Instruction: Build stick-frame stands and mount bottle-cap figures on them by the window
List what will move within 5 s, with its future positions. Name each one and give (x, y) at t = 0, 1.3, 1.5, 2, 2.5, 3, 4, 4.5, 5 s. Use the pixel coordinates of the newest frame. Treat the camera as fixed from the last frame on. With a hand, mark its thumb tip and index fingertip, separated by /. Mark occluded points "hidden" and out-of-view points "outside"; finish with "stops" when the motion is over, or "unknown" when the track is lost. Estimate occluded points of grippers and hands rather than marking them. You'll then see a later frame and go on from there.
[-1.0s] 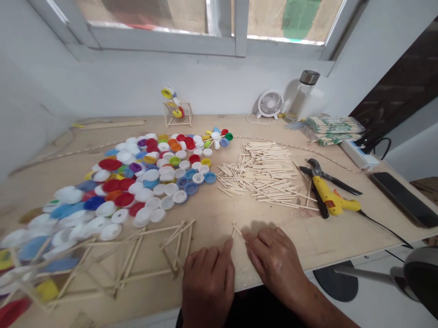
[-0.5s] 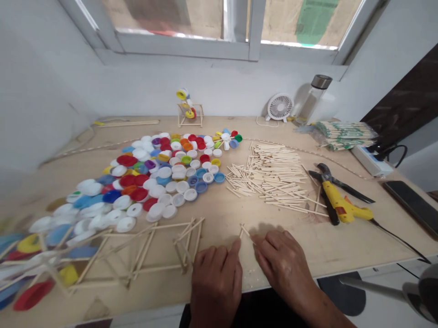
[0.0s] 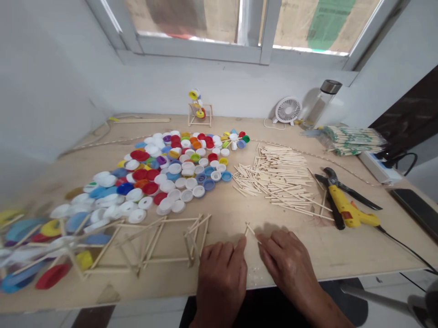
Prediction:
left hand: (240, 254)/(246, 240) (239, 254)/(247, 240) (239, 254)/(247, 240) (239, 254)/(246, 240) (224, 286)/(235, 267) (226, 285)/(234, 269) (229, 280)/(234, 268) (228, 283)/(235, 272) (226, 283)/(234, 267)
right hand: (263, 245)/(260, 249) (264, 244)/(260, 247) (264, 244)/(258, 244) (273, 249)/(265, 237) (292, 257)/(281, 248) (292, 261)/(282, 251) (324, 219)/(319, 215) (319, 203)/(318, 207) (286, 250)/(282, 252)

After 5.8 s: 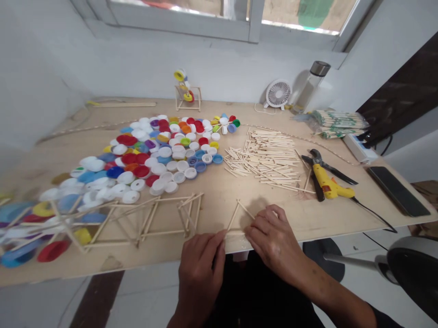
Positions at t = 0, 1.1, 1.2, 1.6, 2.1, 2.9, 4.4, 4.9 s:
thin wooden stick: (242, 233) (241, 250) (240, 256) (240, 267) (240, 275) (240, 283) (245, 297) (260, 308)
left hand: (220, 245)/(227, 235) (221, 256)/(228, 250) (221, 262)/(228, 256) (215, 283)/(228, 267) (221, 280)/(230, 274) (219, 288)/(227, 287) (222, 302)/(230, 311) (201, 293)/(206, 302)
right hand: (246, 233)/(248, 241) (248, 253)/(248, 260) (249, 258)/(247, 265) (250, 268)/(247, 277) (252, 276)/(251, 287) (252, 281)/(252, 286) (258, 289)/(258, 294) (273, 301)/(266, 297)

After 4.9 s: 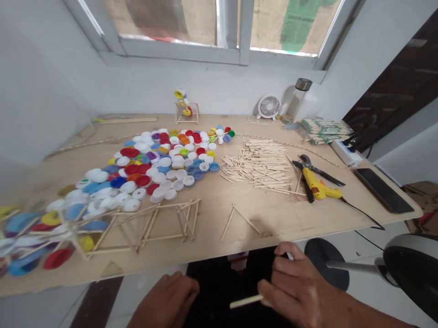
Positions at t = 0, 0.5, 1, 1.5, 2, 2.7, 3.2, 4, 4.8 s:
thin wooden stick: (252, 300) (250, 241) (239, 236) (238, 235) (241, 233) stops
right hand: (264, 293)/(258, 290) (257, 242)/(252, 242) (243, 234)/(244, 238) (241, 234)/(242, 237) (284, 216)/(278, 213) (284, 206)/(279, 200) (290, 206)/(288, 208) (299, 211)/(297, 215) (330, 229)/(331, 232)

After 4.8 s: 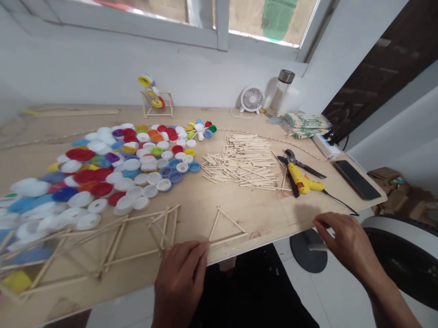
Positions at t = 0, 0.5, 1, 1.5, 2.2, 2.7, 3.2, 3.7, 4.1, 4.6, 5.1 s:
yellow hot glue gun: (302, 180) (302, 180) (302, 180) (302, 180) (301, 178) (301, 220) (290, 233) (289, 234) (284, 243) (280, 245) (278, 246)
left hand: (204, 253)/(209, 248) (203, 254)/(208, 247) (203, 253)/(208, 248) (203, 253)/(209, 247) (202, 253)/(209, 249) (204, 252)/(209, 249) (206, 252)/(210, 246) (212, 252)/(218, 245) (215, 249)/(222, 244) stops
right hand: (315, 223)/(315, 225) (307, 197)/(308, 197) (311, 211)/(312, 215) (322, 217)/(318, 209) (304, 186)/(301, 176) (293, 228)/(292, 222) (285, 242)/(285, 238) (282, 243)/(282, 237) (279, 254)/(283, 253) (277, 256)/(285, 256) (276, 256)/(284, 256)

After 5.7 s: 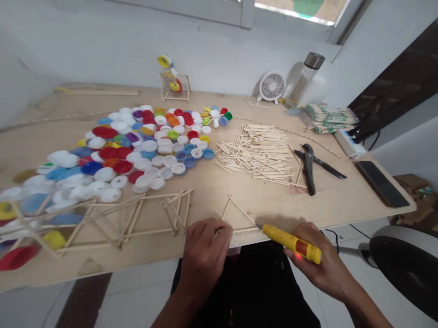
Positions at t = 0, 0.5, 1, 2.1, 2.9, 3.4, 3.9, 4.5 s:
yellow hot glue gun: (292, 242) (292, 243) (295, 244) (273, 248) (243, 255) stops
left hand: (224, 236)/(233, 233) (224, 236)/(233, 233) (224, 237)/(233, 234) (212, 244)/(213, 228) (206, 235)/(221, 218) stops
right hand: (287, 252)/(297, 256) (286, 251)/(296, 255) (288, 253)/(301, 257) (268, 255)/(276, 257) (249, 262)/(252, 262) (253, 261)/(253, 261) (251, 259)/(253, 260) (253, 262)/(256, 261)

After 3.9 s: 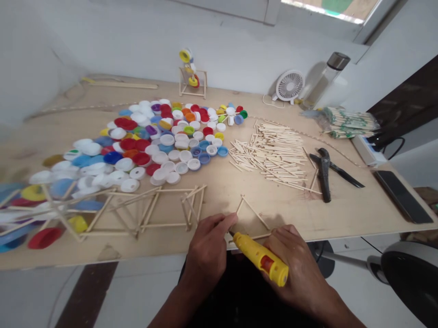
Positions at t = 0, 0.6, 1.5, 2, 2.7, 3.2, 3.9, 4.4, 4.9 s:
yellow hot glue gun: (260, 258) (262, 259) (371, 198) (340, 180) (343, 186) stops
thin wooden stick: (254, 238) (254, 238) (254, 238) (254, 238) (252, 242) (247, 238) (247, 232) (248, 231) (253, 231)
right hand: (264, 262)/(266, 264) (266, 266)/(269, 265) (352, 203)/(357, 196) (336, 186)/(338, 178) (274, 244)/(269, 241) (262, 239)/(257, 235) (259, 230)/(256, 230) (258, 229)/(254, 227) (282, 226)/(277, 226)

